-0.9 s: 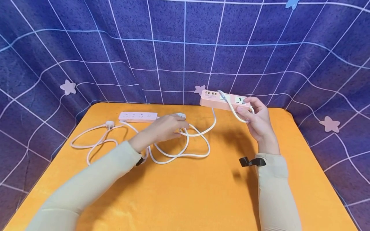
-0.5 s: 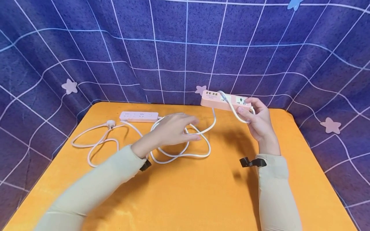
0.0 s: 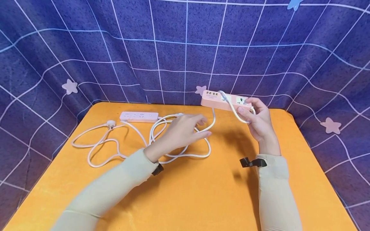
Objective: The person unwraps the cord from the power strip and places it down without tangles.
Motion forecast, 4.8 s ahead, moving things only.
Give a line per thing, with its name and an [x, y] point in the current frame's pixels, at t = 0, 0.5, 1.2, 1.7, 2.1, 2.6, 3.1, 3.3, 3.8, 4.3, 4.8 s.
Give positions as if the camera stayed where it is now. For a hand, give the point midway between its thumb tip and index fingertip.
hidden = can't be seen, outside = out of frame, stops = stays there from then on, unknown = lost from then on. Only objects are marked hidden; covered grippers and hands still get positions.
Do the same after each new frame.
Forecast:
pink power strip with USB ports: [226, 101] [226, 101] [226, 102] [225, 103] [224, 104] [223, 106] [232, 108] [235, 109] [233, 111] [230, 112] [230, 113]
white power cord with plug: [188, 148] [200, 134] [199, 130] [194, 126] [188, 124] [184, 121] [183, 116] [184, 117] [193, 134] [197, 143] [198, 149]
left hand: [205, 128] [206, 127] [201, 125] [195, 118] [192, 108] [188, 95] [188, 94] [190, 100] [199, 130] [211, 165] [209, 177]
right hand: [238, 106] [238, 106] [237, 107] [237, 108] [235, 109] [235, 110] [242, 111] [244, 112] [240, 112] [236, 112] [237, 114]

